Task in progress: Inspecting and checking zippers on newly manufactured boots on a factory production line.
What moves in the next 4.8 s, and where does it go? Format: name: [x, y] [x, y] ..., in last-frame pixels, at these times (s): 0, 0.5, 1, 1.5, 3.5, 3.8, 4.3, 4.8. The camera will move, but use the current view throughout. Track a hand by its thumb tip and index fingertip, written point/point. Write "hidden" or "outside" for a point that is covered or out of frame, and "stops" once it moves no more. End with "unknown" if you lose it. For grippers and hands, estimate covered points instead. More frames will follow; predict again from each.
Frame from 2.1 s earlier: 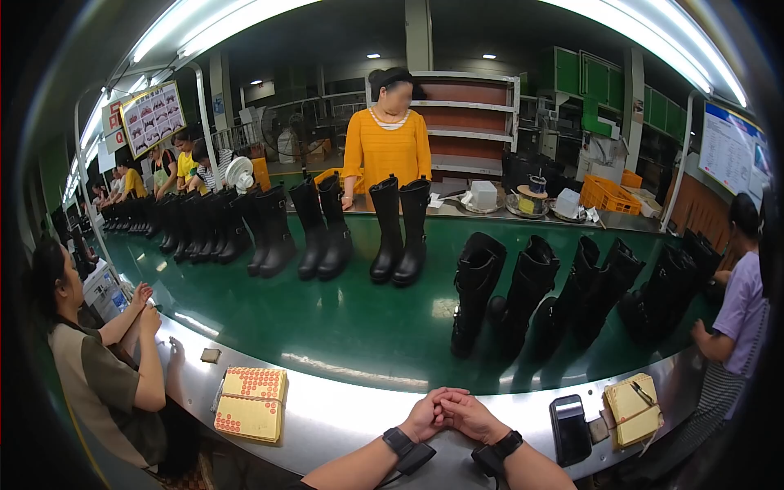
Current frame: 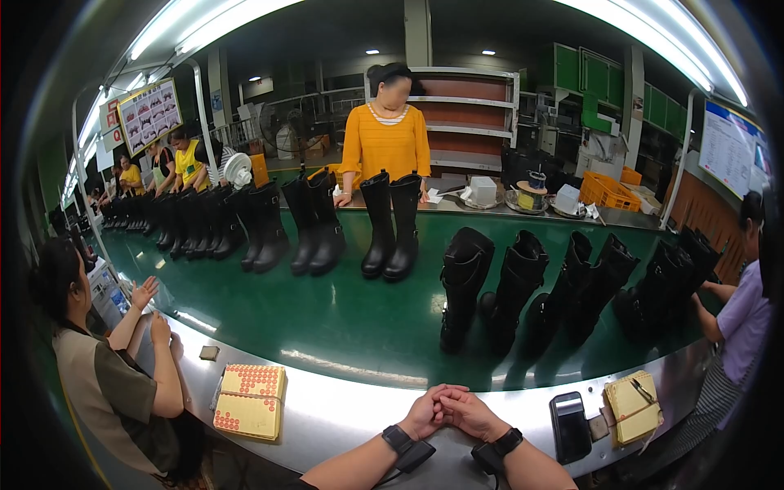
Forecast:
black buckled tall boot: [463, 289] [463, 289] [463, 289] [463, 289] [402, 278] [331, 288] [332, 280] [332, 280]
black buckled tall boot: [514, 290] [514, 290] [514, 290] [514, 290] [455, 271] [372, 277] [173, 349] [173, 349]
black quilted tall boot: [562, 289] [562, 289] [562, 289] [562, 289] [562, 289] [562, 289] [562, 289] [543, 285]
black quilted tall boot: [603, 284] [603, 284] [603, 284] [603, 284] [603, 284] [603, 284] [603, 284] [585, 278]
left hand: [441, 386]/[462, 389] [441, 388]/[463, 391] [441, 387]/[462, 391] [442, 387]/[464, 390] [414, 336]/[399, 317] [344, 336]/[330, 316] [454, 362]/[438, 345] [532, 300]/[524, 296]
right hand: [445, 397]/[435, 399] [445, 398]/[434, 399] [446, 398]/[436, 399] [446, 398]/[436, 399] [431, 335]/[459, 305] [359, 334]/[386, 303] [598, 265]/[614, 244] [590, 275]/[596, 283]

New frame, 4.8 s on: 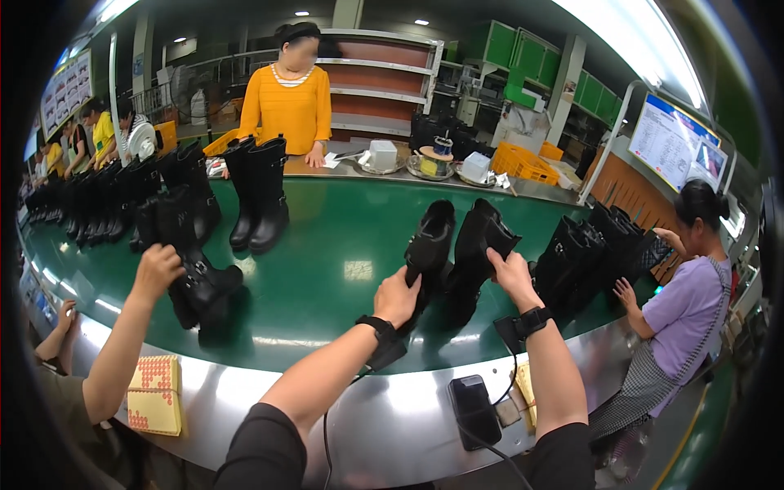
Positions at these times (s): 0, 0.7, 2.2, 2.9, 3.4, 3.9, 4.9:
black quilted tall boot: [424, 263] [267, 440] [239, 432] [251, 390] [234, 386] [263, 397] [257, 407]
black quilted tall boot: [475, 257] [463, 402] [475, 389] stops
left hand: [419, 276]/[412, 271] [291, 437]/[250, 393] [218, 477]/[216, 470] [307, 459]/[297, 436] [306, 449]/[300, 433] stops
right hand: [489, 250]/[498, 259] [490, 415]/[501, 394] [321, 403]/[308, 399] [311, 441]/[320, 448] [311, 435]/[317, 456] [316, 436]/[327, 458] [300, 425]/[307, 418]

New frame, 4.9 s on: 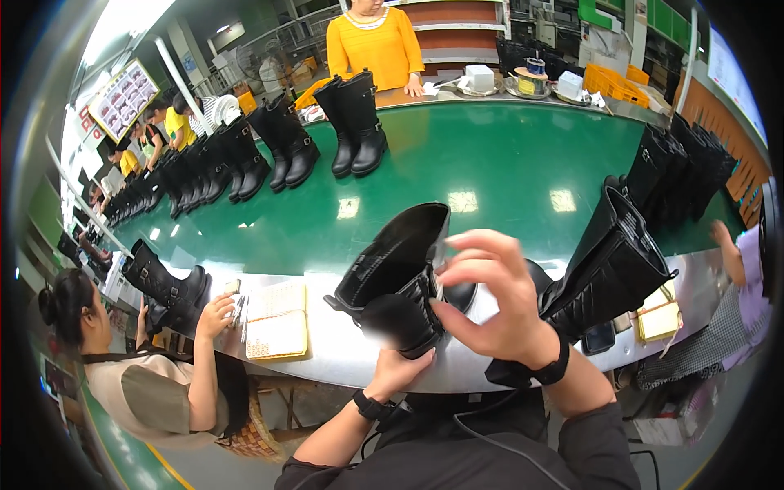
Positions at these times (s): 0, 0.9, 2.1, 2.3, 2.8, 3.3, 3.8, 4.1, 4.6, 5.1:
black quilted tall boot: [398, 284] [401, 283] [382, 269] [378, 269] stops
black quilted tall boot: [600, 272] [600, 272] [600, 272] [600, 272] [597, 284] [587, 269] [584, 269] [584, 270] [602, 271] [570, 273]
left hand: [432, 350]/[424, 333] [432, 349]/[424, 332] [418, 333]/[404, 319] [408, 337]/[390, 325] [565, 292]/[550, 239] [545, 287]/[539, 250] [531, 334]/[523, 338] [534, 332]/[529, 347] [588, 269]/[588, 303] [418, 376]/[386, 375]
right hand: [442, 296]/[455, 279] [428, 312]/[442, 337] [513, 294]/[515, 282] [646, 270]/[663, 241] [630, 348]/[622, 340] [612, 279]/[661, 239] [547, 347]/[552, 322] [545, 343]/[550, 320] [543, 343]/[553, 313] [535, 352]/[536, 311]

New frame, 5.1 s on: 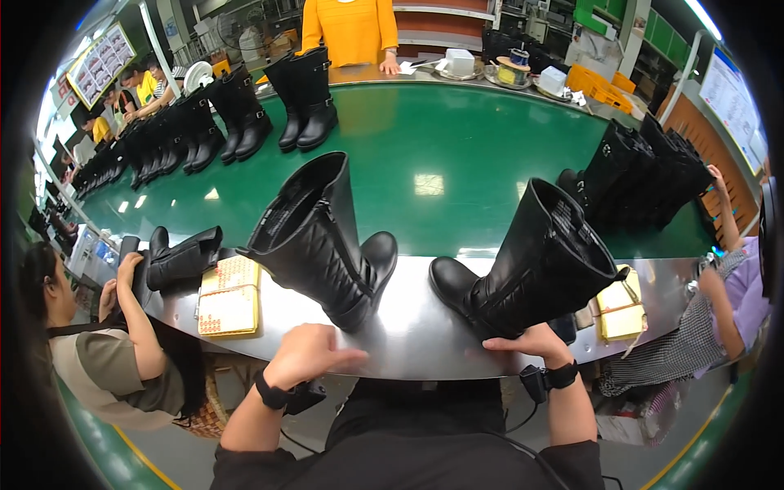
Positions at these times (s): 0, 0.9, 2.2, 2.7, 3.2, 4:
black quilted tall boot: [321, 243] [423, 281] [392, 151] [392, 155] [385, 152] [471, 250]
black quilted tall boot: [529, 267] [484, 271] [456, 145] [455, 147] [463, 140] [486, 294]
left hand: [363, 362]/[331, 359] [379, 215]/[417, 214] [365, 220]/[388, 215] [365, 223]/[381, 216] [365, 222]/[367, 212] [427, 257]/[451, 265]
right hand: [487, 345]/[490, 303] [488, 223]/[464, 214] [488, 226]/[471, 216] [490, 227]/[473, 218] [489, 229]/[482, 217] [485, 286]/[464, 246]

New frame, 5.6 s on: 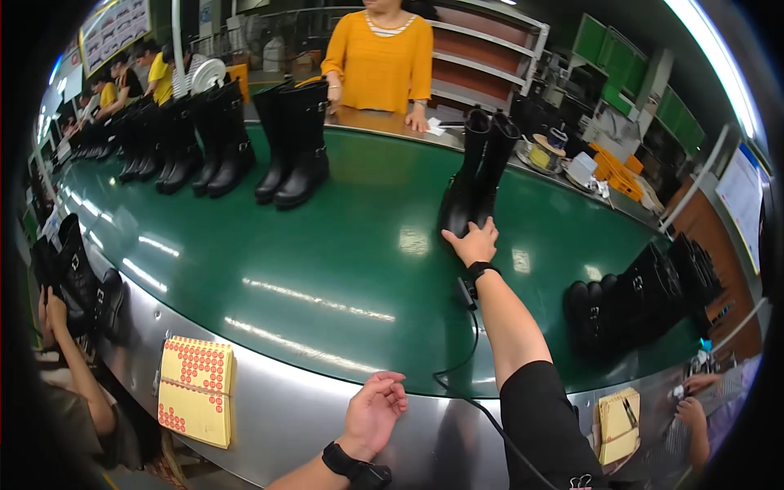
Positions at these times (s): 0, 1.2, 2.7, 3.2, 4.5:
black quilted tall boot: [464, 174] [465, 191] stops
black quilted tall boot: [491, 171] [498, 196] stops
black zippered tall boot: [612, 306] [606, 296] [446, 442] outside [414, 415]
black zippered tall boot: [643, 294] [635, 301] [613, 487] stops
left hand: [386, 381]/[398, 378] [390, 370]/[400, 372] outside unknown
right hand: [447, 236]/[471, 226] [632, 303]/[647, 279] outside [470, 489]/[472, 471] [442, 489]/outside

